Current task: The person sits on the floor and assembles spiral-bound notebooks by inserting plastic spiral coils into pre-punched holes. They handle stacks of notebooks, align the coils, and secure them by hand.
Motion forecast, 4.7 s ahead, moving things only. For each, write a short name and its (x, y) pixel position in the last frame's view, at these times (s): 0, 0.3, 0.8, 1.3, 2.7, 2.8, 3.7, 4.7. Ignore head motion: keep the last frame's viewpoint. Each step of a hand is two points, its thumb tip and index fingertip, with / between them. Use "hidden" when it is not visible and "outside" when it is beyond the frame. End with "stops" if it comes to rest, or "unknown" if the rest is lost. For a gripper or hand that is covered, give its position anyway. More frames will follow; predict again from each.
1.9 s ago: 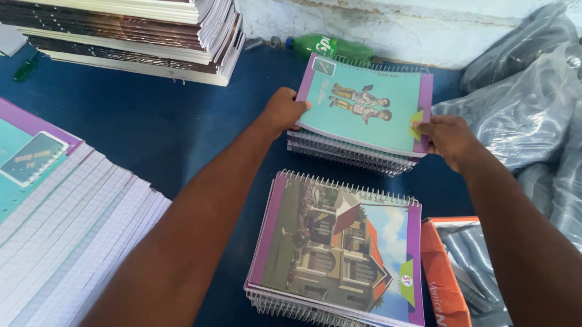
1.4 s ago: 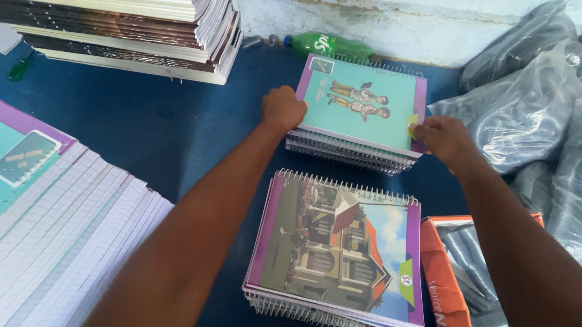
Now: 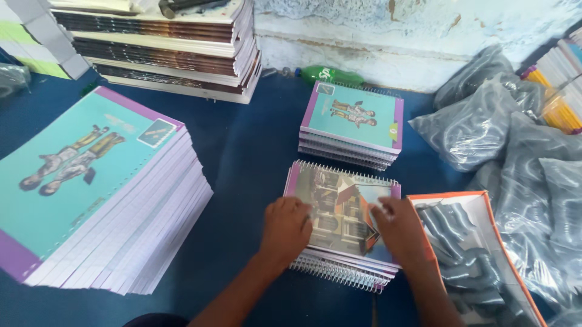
unbound punched teal notebook: (77, 168) (77, 168) (77, 168) (77, 168) (77, 168) (77, 168) (132, 152) (129, 150)
left hand: (308, 221)/(309, 207) (297, 244)/(298, 229) (298, 249)/(298, 236) (295, 256)/(301, 236) (21, 291)/(18, 273) (27, 290)/(22, 272) (43, 286)/(27, 273) (18, 289)/(26, 267)
right hand: (373, 208)/(381, 201) (347, 238)/(353, 231) (344, 244)/(351, 236) (352, 249)/(358, 242) (40, 249)/(23, 210) (28, 276)/outside (19, 286)/(4, 264) (23, 285)/(4, 265)

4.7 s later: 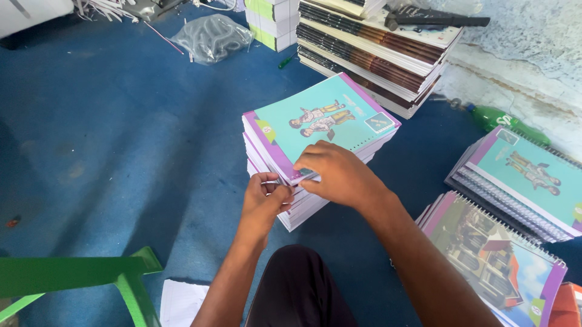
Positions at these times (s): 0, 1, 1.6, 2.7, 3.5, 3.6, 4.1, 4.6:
unbound punched teal notebook: (320, 122) (322, 119) (321, 119) (489, 216) (558, 249) (554, 251) (552, 261) (552, 261)
left hand: (286, 187)/(278, 176) (271, 132)/(287, 141) (289, 147)/(284, 136) (423, 211)/(426, 196) (474, 220)/(479, 201) (472, 224)/(478, 202) (485, 223)/(483, 207) (506, 220)/(496, 207)
right hand: (303, 186)/(299, 170) (305, 168)/(305, 155) (334, 166)/(334, 148) outside/(548, 232) outside outside outside outside

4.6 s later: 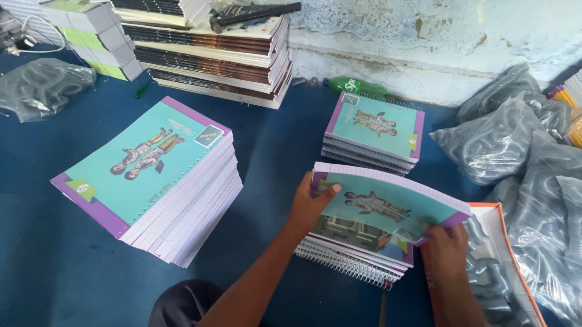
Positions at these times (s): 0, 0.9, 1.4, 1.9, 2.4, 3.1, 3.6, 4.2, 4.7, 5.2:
unbound punched teal notebook: (384, 204) (383, 207) (379, 204) (380, 204) (379, 188) (398, 188) stops
left hand: (337, 187)/(331, 177) (318, 164)/(324, 180) (318, 163)/(326, 179) (312, 165)/(321, 175) (331, 199)/(321, 181) (353, 188)/(349, 175) (355, 189)/(348, 175) (356, 190)/(347, 178) (356, 187)/(346, 176) (358, 184)/(348, 181)
right hand: (429, 225)/(430, 210) (440, 213)/(448, 195) (344, 201)/(372, 147) (354, 199)/(361, 181) (383, 174)/(386, 164) (419, 196)/(419, 186) (410, 202)/(413, 193) (407, 206)/(411, 196) (405, 202)/(410, 194) (406, 201)/(413, 193)

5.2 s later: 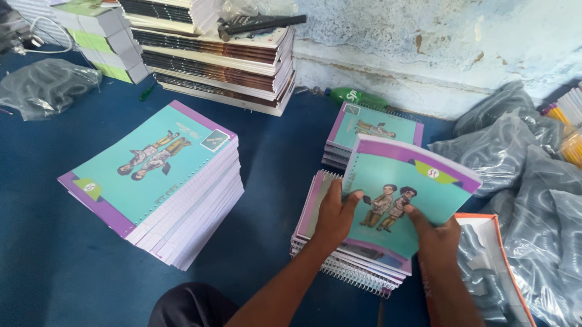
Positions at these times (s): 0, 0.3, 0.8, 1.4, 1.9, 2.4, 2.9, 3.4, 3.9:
unbound punched teal notebook: (400, 198) (383, 213) (373, 242) (363, 238) (359, 237) (356, 235) (359, 235) (362, 241) (362, 241)
left hand: (361, 191)/(351, 187) (350, 202)/(342, 202) (348, 253)/(343, 249) (353, 260)/(344, 256) (351, 260)/(344, 258) (354, 269)/(355, 274) (298, 270)/(304, 276) (331, 298)/(335, 304) (347, 310)/(351, 316)
right hand: (407, 208)/(414, 201) (399, 206)/(402, 198) (378, 221)/(381, 203) (360, 218)/(356, 190) (356, 221)/(349, 189) (354, 218)/(360, 184) (398, 235)/(411, 211) (472, 267)/(476, 267) (469, 280)/(471, 284)

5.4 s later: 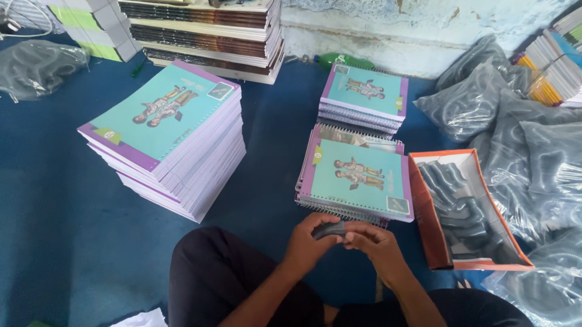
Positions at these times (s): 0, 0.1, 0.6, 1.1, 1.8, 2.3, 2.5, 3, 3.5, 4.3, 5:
clear plastic spiral coil: (330, 230) (331, 235) (331, 241) (335, 235) (332, 234) (333, 236) (332, 238) (333, 239) (344, 231) (349, 229) (322, 236)
left hand: (340, 239)/(337, 221) (339, 243)/(337, 225) (337, 245)/(333, 232) (326, 238)/(325, 239) (323, 236)/(328, 232) (323, 235)/(324, 228) (323, 238)/(323, 236) (326, 240)/(328, 242) (314, 233)/(307, 235) (293, 224)/(288, 229) (313, 235)/(306, 238)
right hand: (351, 235)/(344, 229) (349, 237)/(342, 233) (350, 246)/(345, 245) (347, 244)/(344, 240) (347, 243)/(342, 242) (348, 244)/(343, 244) (347, 244)/(341, 244) (347, 241)/(341, 240) (392, 231)/(391, 237) (429, 236)/(427, 238) (342, 244)/(339, 244)

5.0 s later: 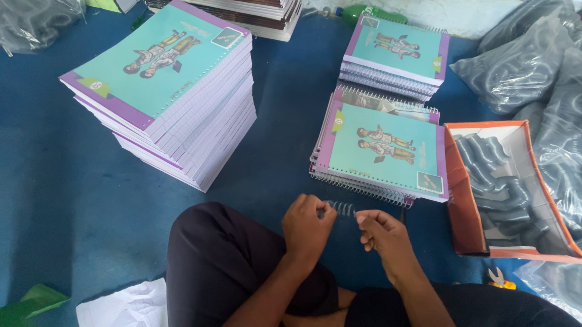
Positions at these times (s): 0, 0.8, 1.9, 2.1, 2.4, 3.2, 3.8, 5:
clear plastic spiral coil: (338, 209) (357, 200) (340, 202) (339, 200) (341, 203) (345, 205) (349, 205) (349, 209)
left hand: (328, 206)/(320, 210) (321, 194)/(315, 199) (327, 199)/(320, 204) (325, 197)/(319, 204) (329, 200)/(323, 205) (350, 217)/(344, 215) (339, 205)/(339, 195) (334, 205)/(337, 208)
right hand: (361, 218)/(357, 218) (412, 210)/(412, 216) (373, 213)/(374, 217) (370, 216)/(369, 220) (375, 212)/(372, 208) (360, 211)/(351, 207) (364, 214)/(355, 218) (364, 212)/(357, 208)

